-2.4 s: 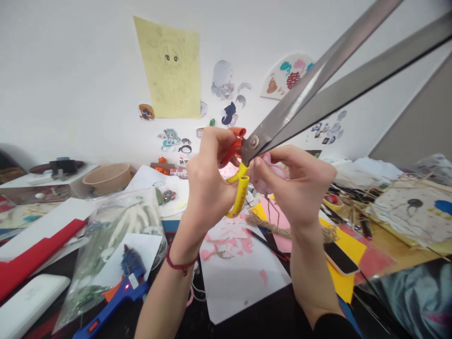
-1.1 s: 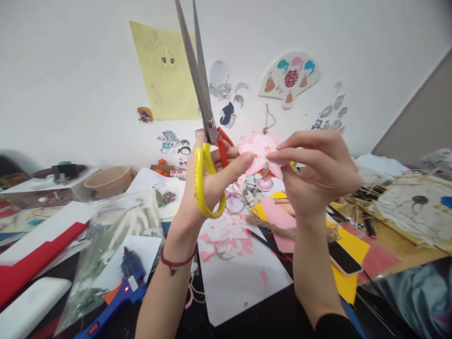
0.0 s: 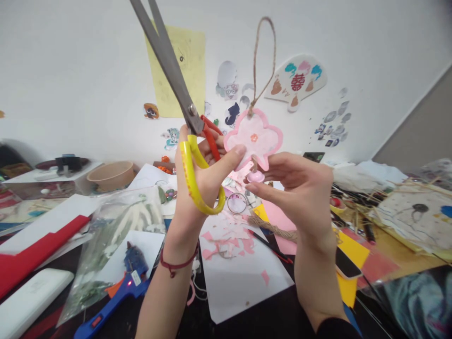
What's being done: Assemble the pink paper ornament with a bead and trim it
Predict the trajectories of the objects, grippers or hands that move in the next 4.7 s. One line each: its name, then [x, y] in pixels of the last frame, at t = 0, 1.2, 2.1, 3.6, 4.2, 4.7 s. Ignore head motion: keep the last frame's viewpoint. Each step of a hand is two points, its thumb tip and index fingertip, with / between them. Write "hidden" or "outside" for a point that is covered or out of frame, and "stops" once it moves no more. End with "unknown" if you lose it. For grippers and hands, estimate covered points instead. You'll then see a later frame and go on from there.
scissors with red and yellow handles: [193, 115] [216, 136] [223, 128] [210, 119] [204, 118] [205, 119]
pink paper flower ornament with bead and twine loop: [254, 138] [252, 166] [260, 193] [264, 181] [264, 179] [283, 174]
left hand: [255, 142]/[222, 141] [247, 140]/[235, 165] [268, 177]/[234, 158] [273, 149]/[241, 152] [264, 146]/[250, 150] [276, 150]/[257, 150]
right hand: [241, 190]/[255, 169] [259, 173]/[246, 173] [248, 183]/[253, 191] [259, 166]/[261, 170] [259, 168]/[261, 168] [271, 166]/[269, 162]

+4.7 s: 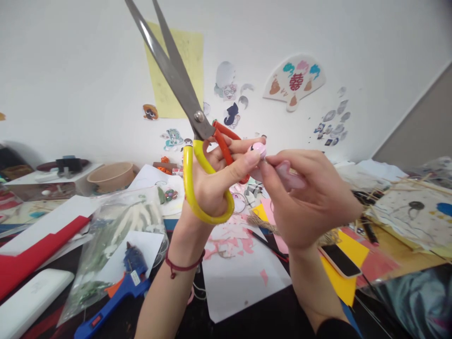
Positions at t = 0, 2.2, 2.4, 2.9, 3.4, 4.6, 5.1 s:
scissors with red and yellow handles: [200, 121] [242, 227] stops
pink paper flower ornament with bead and twine loop: [277, 173] [242, 184] [239, 177] [232, 178] stops
right hand: [265, 165]/[263, 162] [260, 174]/[263, 164] [259, 171]/[264, 161] [251, 174]/[257, 168] [252, 177]/[257, 157] stops

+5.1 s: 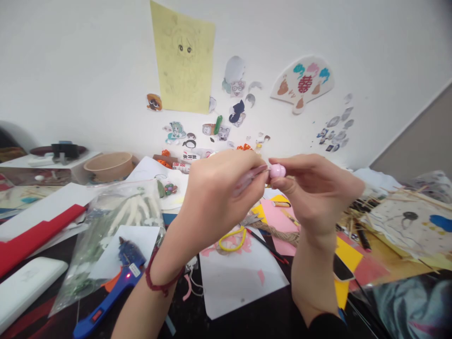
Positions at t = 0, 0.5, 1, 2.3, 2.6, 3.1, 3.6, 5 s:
pink paper flower ornament with bead and twine loop: [249, 177] [251, 185] [249, 181] [253, 187] [251, 185] [253, 189] [248, 187] [244, 186]
left hand: [265, 171]/[262, 183] [256, 175]/[257, 192] [273, 178]/[270, 185] [276, 181]/[275, 189] [273, 180]/[272, 186] [272, 180]/[265, 196] [267, 180]/[261, 195] [270, 180]/[266, 190]
right hand: [270, 176]/[276, 163] [269, 181]/[280, 169] [273, 183]/[286, 165] [274, 189]/[298, 168] [272, 189]/[285, 173] [267, 195]/[287, 171] [261, 194]/[279, 176] [268, 182]/[276, 177]

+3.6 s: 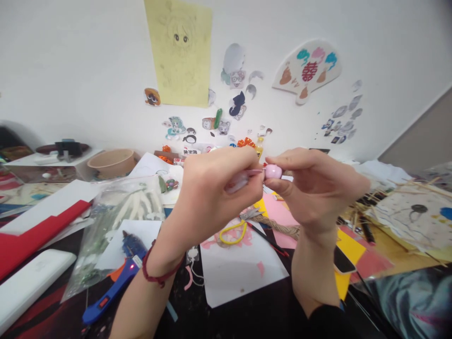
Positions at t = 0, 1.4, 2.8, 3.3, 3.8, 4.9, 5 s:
pink paper flower ornament with bead and twine loop: [242, 180] [237, 178] [234, 156] [229, 152] [247, 134] [225, 141] [224, 141]
left hand: [262, 173]/[255, 188] [264, 172]/[261, 183] [225, 156]/[235, 159] [227, 145]/[232, 152] [247, 147]/[225, 113] [214, 143]/[212, 134] [214, 143]/[212, 135]
right hand: [255, 187]/[273, 167] [262, 174]/[270, 168] [252, 169]/[268, 151] [246, 165]/[238, 166] [251, 154]/[250, 161] [223, 171]/[225, 158] [228, 164]/[229, 154]

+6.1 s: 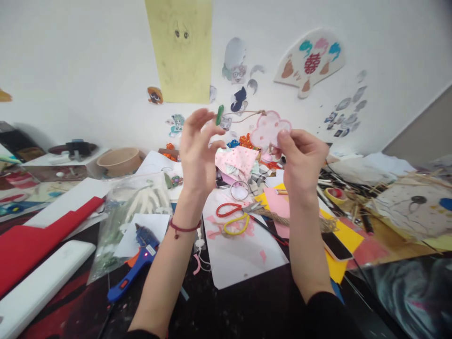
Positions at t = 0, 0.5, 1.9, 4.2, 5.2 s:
scissors with red and yellow handles: [246, 211] [247, 212] [209, 215] [218, 245] [228, 244]
pink paper flower ornament with bead and twine loop: [270, 131] [306, 175] [270, 200] [272, 212] [276, 219]
left hand: [218, 132]/[221, 119] [239, 223]/[236, 212] [201, 220]/[201, 210] [198, 253]/[197, 236] [217, 256]/[215, 241]
right hand: [278, 130]/[276, 139] [306, 190]/[306, 187] [266, 203]/[266, 208] [259, 209]/[263, 212] [260, 215]/[267, 216]

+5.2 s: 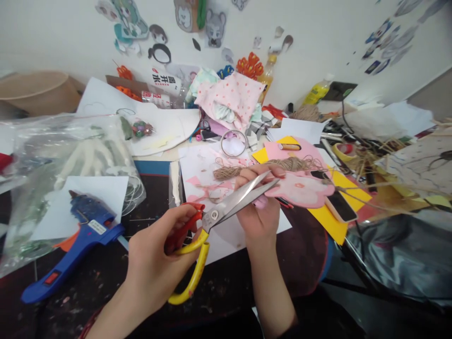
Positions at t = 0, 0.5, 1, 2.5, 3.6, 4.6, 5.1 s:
scissors with red and yellow handles: [213, 217] [194, 181] hidden hidden hidden hidden hidden
pink paper flower ornament with bead and twine loop: [300, 186] [252, 177] hidden outside hidden hidden hidden
left hand: [198, 232]/[195, 213] [217, 217]/[182, 195] unknown
right hand: [270, 179]/[278, 179] [230, 180]/[224, 175] unknown

